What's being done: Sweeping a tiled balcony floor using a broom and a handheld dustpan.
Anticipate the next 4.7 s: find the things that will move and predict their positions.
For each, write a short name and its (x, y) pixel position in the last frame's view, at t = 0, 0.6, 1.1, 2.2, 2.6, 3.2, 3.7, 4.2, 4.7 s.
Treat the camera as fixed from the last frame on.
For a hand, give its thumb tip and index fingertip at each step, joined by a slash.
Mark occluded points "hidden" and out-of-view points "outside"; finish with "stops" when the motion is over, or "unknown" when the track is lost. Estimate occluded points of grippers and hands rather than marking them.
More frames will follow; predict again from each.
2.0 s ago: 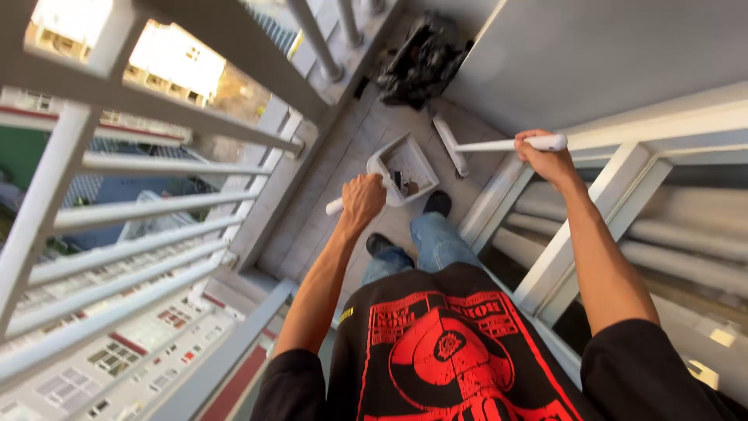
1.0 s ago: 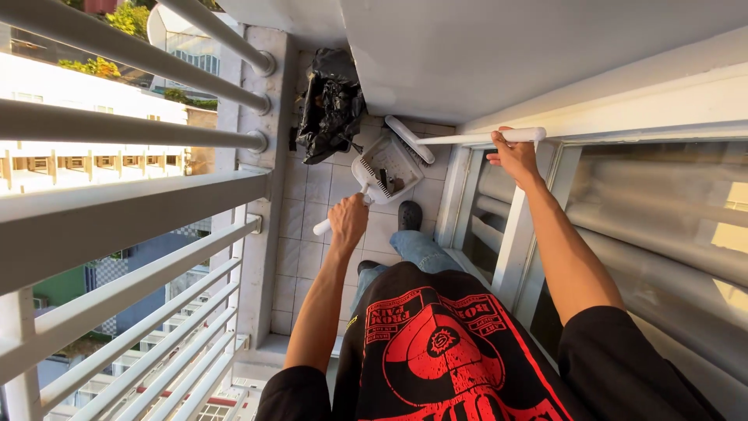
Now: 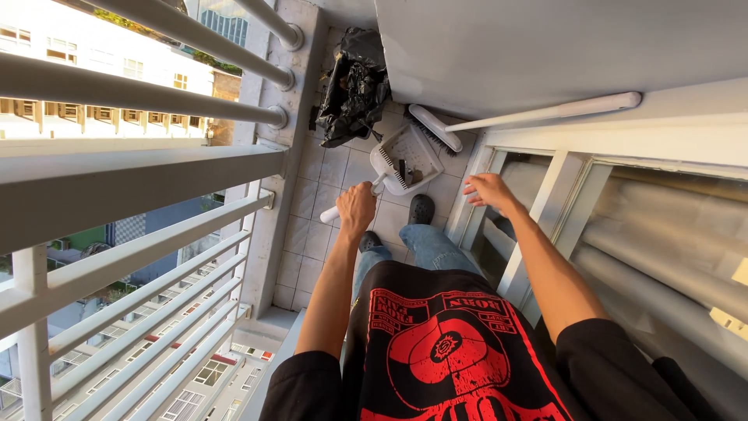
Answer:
white long-handled dustpan: (404, 160) (403, 162) (396, 159) (356, 144) (358, 145) (377, 141) (378, 136) (345, 122) (253, 80)
left hand: (371, 195)/(369, 192) (385, 193)/(382, 187) (394, 183)/(388, 177) (369, 178)/(359, 171) (371, 185)/(360, 177) (364, 210)/(356, 189) (341, 218)/(335, 204) (304, 221)/(297, 207) (309, 213)/(281, 181)
right hand: (470, 178)/(465, 184) (452, 180)/(442, 186) (416, 178)/(404, 192) (373, 169)/(362, 160) (370, 170)/(362, 169) (374, 181)/(364, 189) (356, 186)/(352, 196) (328, 186)/(319, 201) (290, 174)/(299, 183)

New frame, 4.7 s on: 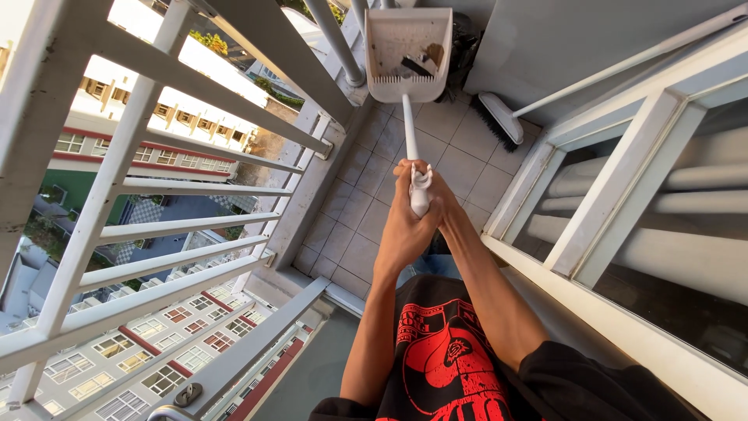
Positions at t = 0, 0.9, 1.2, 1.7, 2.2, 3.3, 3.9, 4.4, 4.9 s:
white long-handled dustpan: (408, 56) (400, 11) (393, 29) (387, 28) (387, 22) (433, 30) (427, 27) (419, 10) outside
left hand: (438, 203)/(413, 165) (447, 192)/(415, 144) (441, 185)/(430, 148) (382, 164)/(381, 162) (385, 153)/(385, 187) (439, 191)/(434, 204) (437, 153)/(433, 171) (415, 142)/(416, 160) (414, 142)/(418, 161)
right hand: (407, 160)/(411, 171) (407, 131)/(396, 129) (407, 133)/(398, 136) (409, 134)/(397, 134) (416, 126)/(399, 132) (428, 171)/(428, 169) (436, 164)/(432, 173) (422, 173)/(422, 182) (422, 166)/(419, 173)

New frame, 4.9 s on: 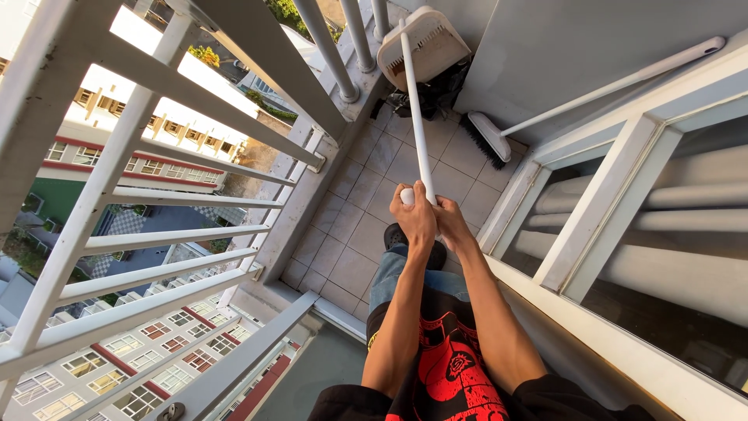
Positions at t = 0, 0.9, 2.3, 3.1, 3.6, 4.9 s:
white long-handled dustpan: (422, 48) (422, 34) (429, 29) (434, 30) (431, 40) (430, 54)
left hand: (417, 181)/(419, 199) (425, 174)/(427, 192) (448, 185)/(446, 198) (460, 186)/(456, 199) (455, 191)/(450, 204) (470, 193)/(464, 207)
right hand: (423, 202)/(420, 208) (428, 196)/(424, 201) (435, 201)/(432, 201) (435, 207)/(437, 209) (434, 208)/(436, 199) (448, 206)/(442, 202)

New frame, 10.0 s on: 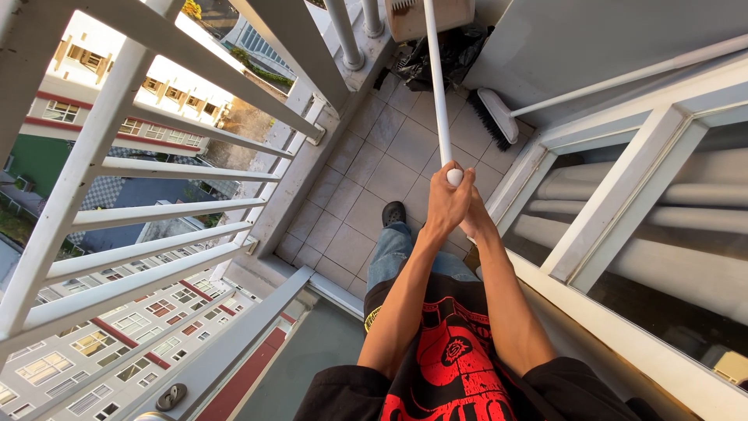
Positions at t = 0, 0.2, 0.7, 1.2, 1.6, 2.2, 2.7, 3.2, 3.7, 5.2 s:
white long-handled dustpan: (430, 15) (435, 17) (437, 19) (428, 17) (402, 24) (382, 62) (371, 98) (379, 149) (429, 141) (457, 151)
left hand: (472, 169)/(464, 183) (477, 173)/(469, 186) (478, 170)/(469, 186) (479, 158)/(471, 176) (475, 138)/(466, 159) (450, 134)/(443, 154) (432, 136)/(424, 153) (437, 137)/(428, 148) (452, 147)/(442, 152) (477, 185)/(474, 169)
right hand: (449, 187)/(446, 176) (448, 188)/(441, 177) (451, 192)/(443, 178) (454, 180)/(450, 171) (445, 168)/(441, 167) (428, 181)/(427, 178) (442, 171)/(424, 191) (454, 165)/(439, 191) (475, 171)/(458, 191) (499, 164)/(491, 158)

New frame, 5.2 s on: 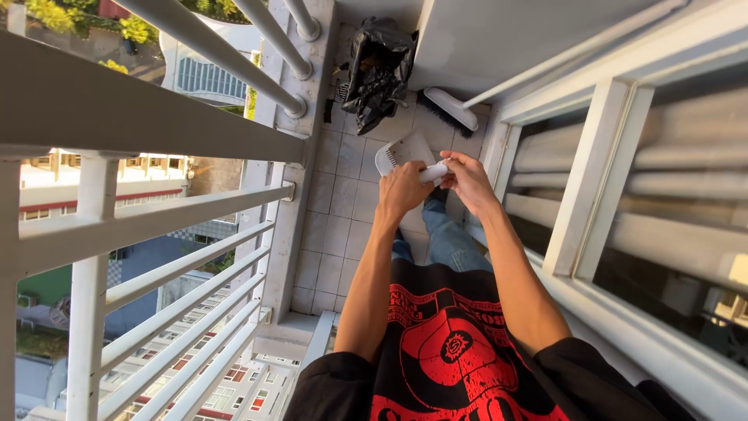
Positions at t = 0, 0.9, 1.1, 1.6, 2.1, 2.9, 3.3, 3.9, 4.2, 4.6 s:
white broom with black bristles: (522, 78) (522, 78) (545, 87) (532, 119) (517, 146) (427, 206) (380, 224) (460, 198) (475, 212) (422, 230)
white long-handled dustpan: (406, 157) (438, 138) (442, 134) (441, 132) (392, 173) (338, 238) (333, 243) (335, 254) stops
left hand: (430, 185)/(425, 171) (413, 176)/(402, 175) (412, 179)/(398, 178) (417, 175)/(402, 175) (378, 206)/(363, 215) (319, 264)/(309, 265) (315, 263)/(305, 264) (317, 264)/(306, 269) stops
right hand: (447, 161)/(440, 157) (587, 102)/(588, 73) (602, 94)/(603, 67) (592, 142)/(592, 136) (567, 165)/(573, 162) (467, 231)/(466, 222) (440, 232)/(440, 225) (510, 220)/(514, 212) (510, 242)/(515, 235) (463, 262)/(467, 254)

